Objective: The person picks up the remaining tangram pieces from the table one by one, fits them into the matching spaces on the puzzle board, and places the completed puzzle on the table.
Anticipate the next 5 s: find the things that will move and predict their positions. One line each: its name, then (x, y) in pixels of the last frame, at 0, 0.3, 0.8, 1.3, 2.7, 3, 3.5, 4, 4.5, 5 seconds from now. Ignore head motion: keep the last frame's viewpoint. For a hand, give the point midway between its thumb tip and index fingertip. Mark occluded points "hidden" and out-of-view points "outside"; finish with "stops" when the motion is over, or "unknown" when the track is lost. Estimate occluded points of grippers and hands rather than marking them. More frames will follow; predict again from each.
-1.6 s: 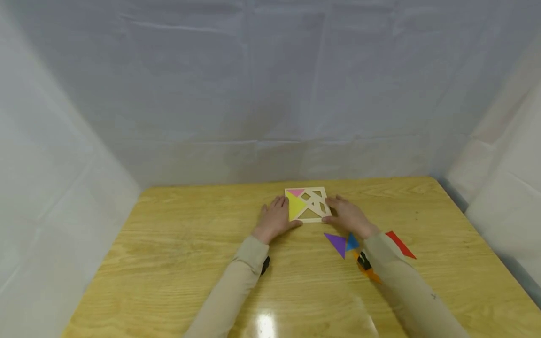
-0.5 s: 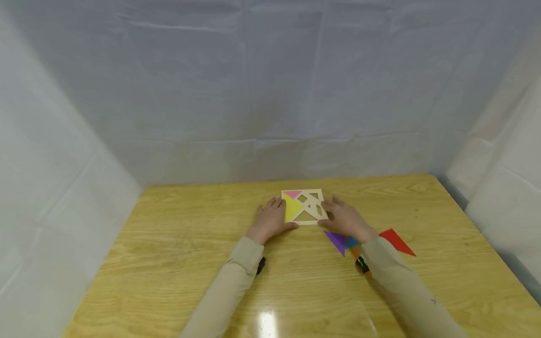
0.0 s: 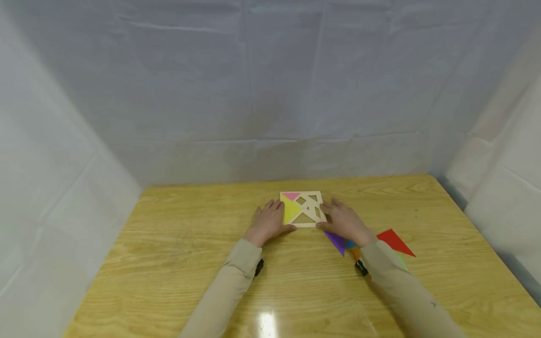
wooden tangram puzzle board: (303, 208) (302, 210) (302, 210) (300, 212) (297, 220) (297, 222) (297, 224) (297, 228) (297, 230) (298, 234)
right hand: (311, 213) (310, 214) (311, 214) (310, 217) (307, 225) stops

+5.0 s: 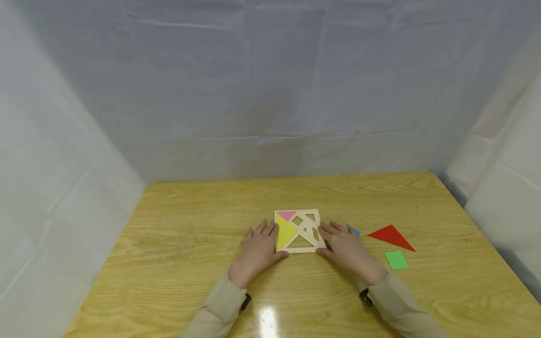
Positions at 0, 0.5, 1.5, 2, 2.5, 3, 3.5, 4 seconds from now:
wooden tangram puzzle board: (298, 230) (300, 233) (301, 240) (302, 244) (303, 249) stops
left hand: (276, 237) (276, 240) (278, 248) (279, 252) (280, 256) stops
right hand: (310, 236) (311, 239) (312, 247) (314, 251) (316, 256) (315, 257) (316, 257) (334, 235)

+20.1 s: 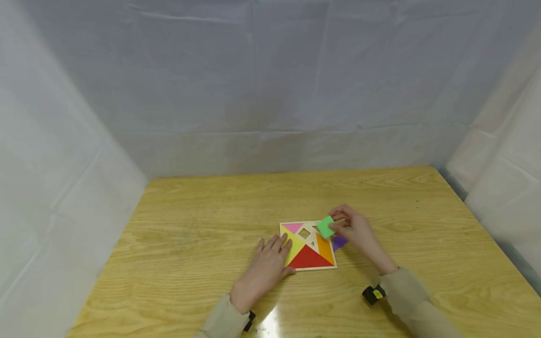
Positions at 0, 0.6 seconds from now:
green square piece: (327, 227) (310, 227)
right hand: (321, 218) (304, 219)

